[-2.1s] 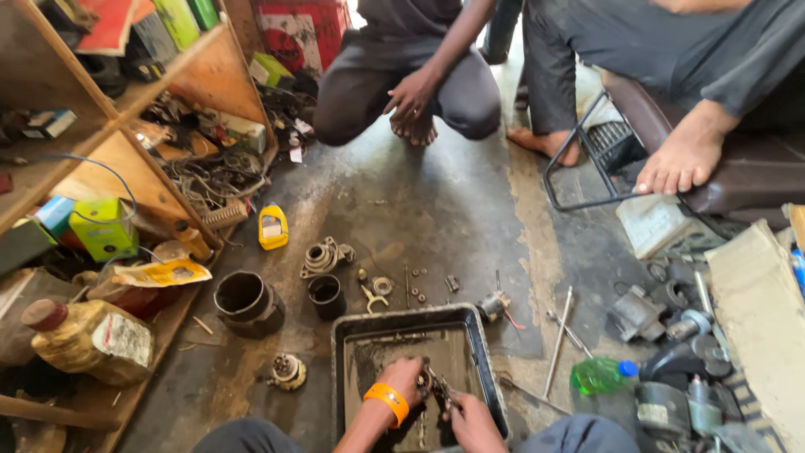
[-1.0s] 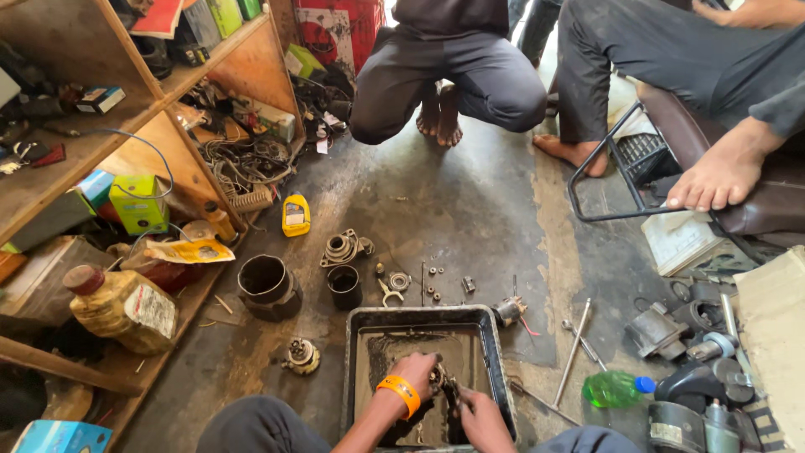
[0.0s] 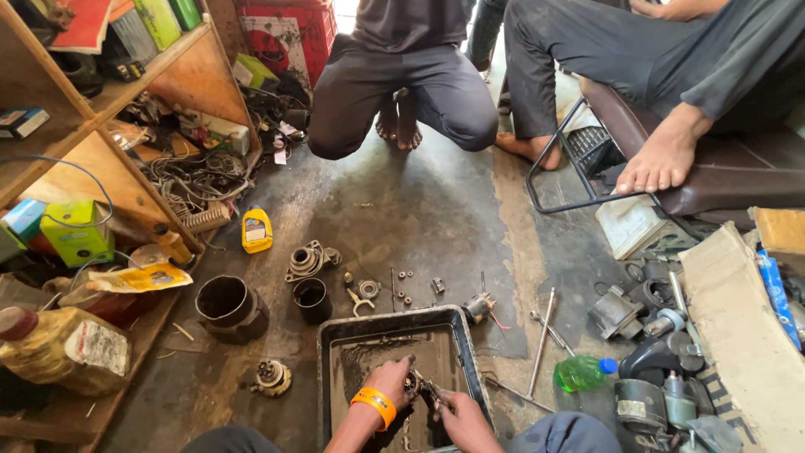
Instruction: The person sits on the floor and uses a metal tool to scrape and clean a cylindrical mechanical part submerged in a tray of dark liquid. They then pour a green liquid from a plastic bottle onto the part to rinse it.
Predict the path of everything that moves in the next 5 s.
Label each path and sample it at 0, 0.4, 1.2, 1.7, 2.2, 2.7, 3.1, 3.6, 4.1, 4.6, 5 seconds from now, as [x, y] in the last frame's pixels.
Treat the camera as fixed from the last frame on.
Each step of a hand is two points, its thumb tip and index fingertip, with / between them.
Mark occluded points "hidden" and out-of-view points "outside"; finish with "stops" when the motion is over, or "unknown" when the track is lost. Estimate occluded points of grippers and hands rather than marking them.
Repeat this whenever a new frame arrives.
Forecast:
cylindrical metal motor armature: [410, 383] [411, 389] [421, 391] [422, 392] [422, 388] [413, 388] [408, 391] [403, 400] [401, 395] [410, 394] [418, 394]
dirty toothbrush-like cleaning tool: [430, 389] [430, 392] [448, 414] [448, 409] [443, 409] [446, 401] [432, 401] [429, 413] [430, 411] [451, 424] [437, 406]
left hand: [404, 393]/[409, 360] [407, 395]/[408, 368] [408, 392]/[412, 373] [409, 394]/[411, 377] [408, 393]/[411, 378] [400, 393]/[410, 374] [416, 396]/[414, 378] [398, 406]/[403, 373] [397, 406]/[397, 380] [407, 413]/[400, 380] [418, 409]/[411, 382]
right hand: [439, 411]/[435, 410] [437, 405]/[429, 398] [458, 419]/[457, 410] [466, 418]/[462, 408] [466, 424]/[459, 418] [465, 421]/[452, 408] [441, 420]/[437, 423] [435, 417]/[428, 424] [440, 423]/[436, 413] [466, 433]/[459, 428] [446, 418]/[441, 411]

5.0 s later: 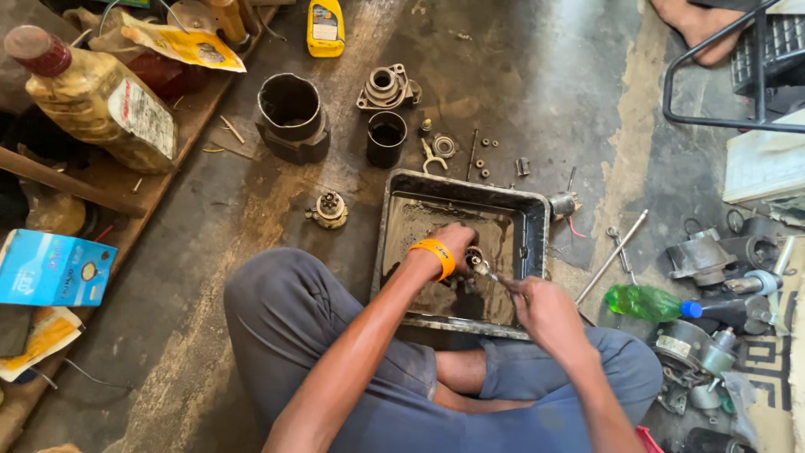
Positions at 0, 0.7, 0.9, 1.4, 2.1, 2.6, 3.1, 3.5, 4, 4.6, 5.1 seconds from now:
dirty toothbrush-like cleaning tool: [503, 281] [509, 281] [505, 281] [501, 277] [522, 293] [501, 307] [507, 278] [500, 279] [500, 282] [496, 266] [489, 265]
right hand: [511, 295]/[505, 286] [518, 298]/[509, 284] [513, 295]/[508, 287] [504, 294]/[500, 290] [532, 309]/[527, 302] [513, 317]/[507, 304] [514, 298]/[508, 286] [502, 289]/[498, 285] [501, 294]/[498, 277] [497, 280]/[497, 266] [488, 272]/[484, 265]

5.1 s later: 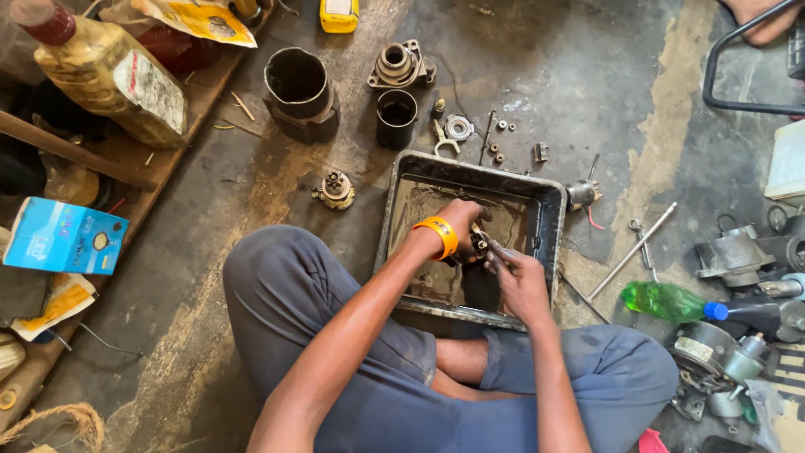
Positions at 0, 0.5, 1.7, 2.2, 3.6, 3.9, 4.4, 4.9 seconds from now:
dirty toothbrush-like cleaning tool: [496, 250] [512, 288] [486, 277] [482, 289] [487, 286] [528, 281] [488, 276] [489, 281]
left hand: [473, 252]/[483, 217] [467, 255]/[489, 220] [471, 247]/[483, 223] [470, 257]/[478, 225] [471, 259]/[477, 227] [469, 253]/[473, 224] [470, 257]/[472, 236] [469, 265]/[472, 236]
right hand: [494, 258]/[490, 250] [523, 299]/[521, 286] [485, 284]/[482, 274] [478, 284]/[481, 266] [496, 294]/[488, 281] [530, 300]/[524, 296] [482, 287]/[481, 277] [485, 288]/[487, 269]

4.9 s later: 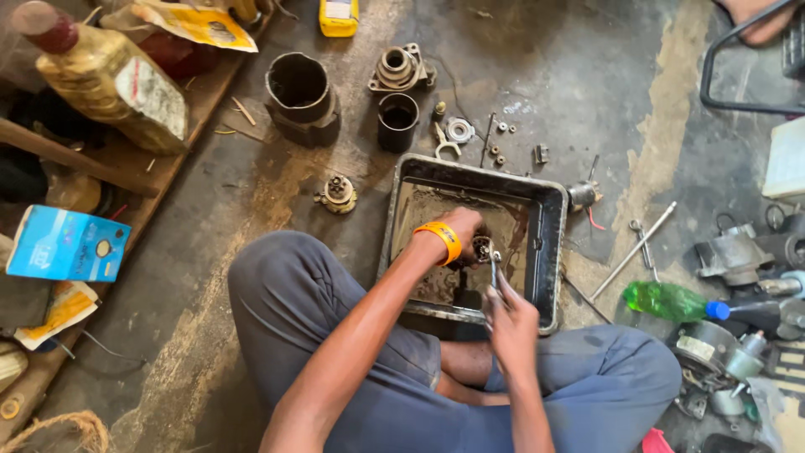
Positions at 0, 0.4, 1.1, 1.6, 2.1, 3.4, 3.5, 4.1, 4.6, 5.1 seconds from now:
cylindrical metal motor armature: [482, 248] [481, 246] [477, 245] [481, 244] [482, 242] [477, 242] [470, 241] [450, 248] stops
dirty toothbrush-like cleaning tool: [493, 279] [501, 271] [534, 272] [516, 246] [512, 274] [495, 247] [511, 253] [500, 282] [481, 290] [483, 294]
left hand: [472, 263]/[476, 234] [469, 255]/[487, 229] [466, 262]/[478, 227] [470, 260]/[483, 232] [473, 258]/[484, 228] [465, 256]/[470, 230] [461, 255]/[464, 229] [445, 264]/[460, 232] [445, 263]/[467, 231] [448, 265]/[447, 234]
right hand: [489, 287]/[492, 268] [501, 279]/[499, 269] [534, 282]/[532, 266] [528, 253]/[520, 247] [517, 273]/[507, 264] [506, 256]/[499, 255] [516, 259]/[510, 258] [507, 295]/[499, 291] [487, 297]/[484, 285] [495, 304]/[493, 295]

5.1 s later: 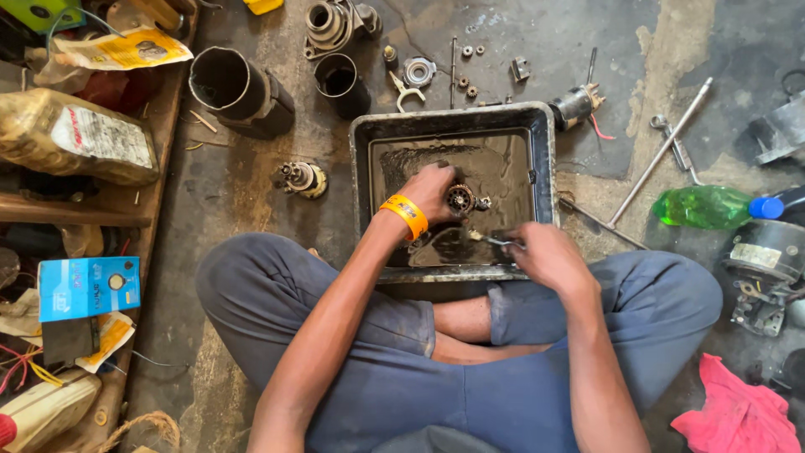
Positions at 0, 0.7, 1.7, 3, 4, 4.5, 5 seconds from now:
cylindrical metal motor armature: [460, 199] [455, 198] [458, 200] [462, 211] [455, 197] [447, 190] [432, 188]
dirty toothbrush-like cleaning tool: [499, 242] [488, 206] [489, 245] [501, 241] [499, 245] [493, 244] [492, 222]
left hand: [459, 218]/[451, 185] [450, 206]/[459, 176] [454, 223]/[468, 170] [468, 239]/[485, 207] [479, 203]/[465, 180] [438, 155]/[448, 169] [404, 170]/[450, 168]
right hand: [514, 250]/[513, 240] [506, 223]/[498, 218] [503, 255]/[503, 244] [512, 255]/[508, 240] [506, 257]/[502, 241] [505, 256]/[497, 239] [509, 237]/[505, 222]

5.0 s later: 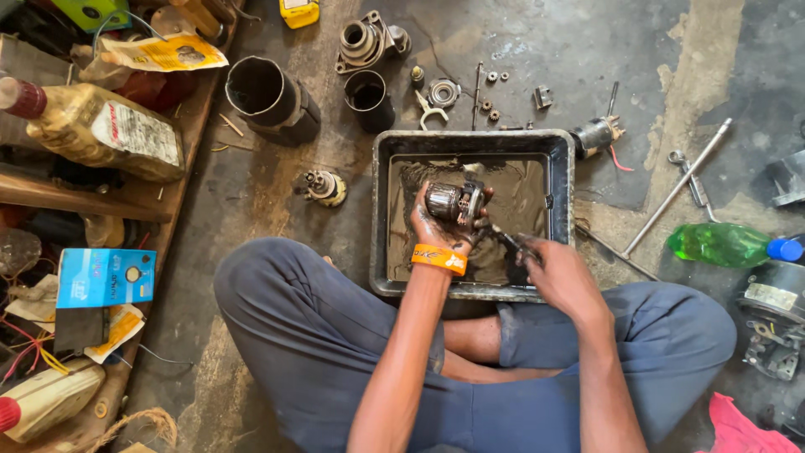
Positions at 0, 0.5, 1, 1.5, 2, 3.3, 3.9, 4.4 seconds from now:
dirty toothbrush-like cleaning tool: [509, 240] [535, 212] [494, 213] [489, 213] [479, 237] [483, 232] [489, 209] [486, 228]
left hand: [426, 182]/[472, 184] [410, 194]/[464, 179] [415, 196]/[436, 185] [412, 196]/[435, 181] [406, 198]/[436, 176] [402, 202]/[450, 168] [404, 199]/[464, 170] [404, 200]/[460, 169]
right hand: [526, 257]/[523, 241] [536, 235]/[532, 211] [495, 239]/[490, 228] [488, 243]/[485, 233] [484, 250]/[481, 244] [486, 252]/[484, 239] [490, 241]/[488, 234] [489, 244]/[487, 236]

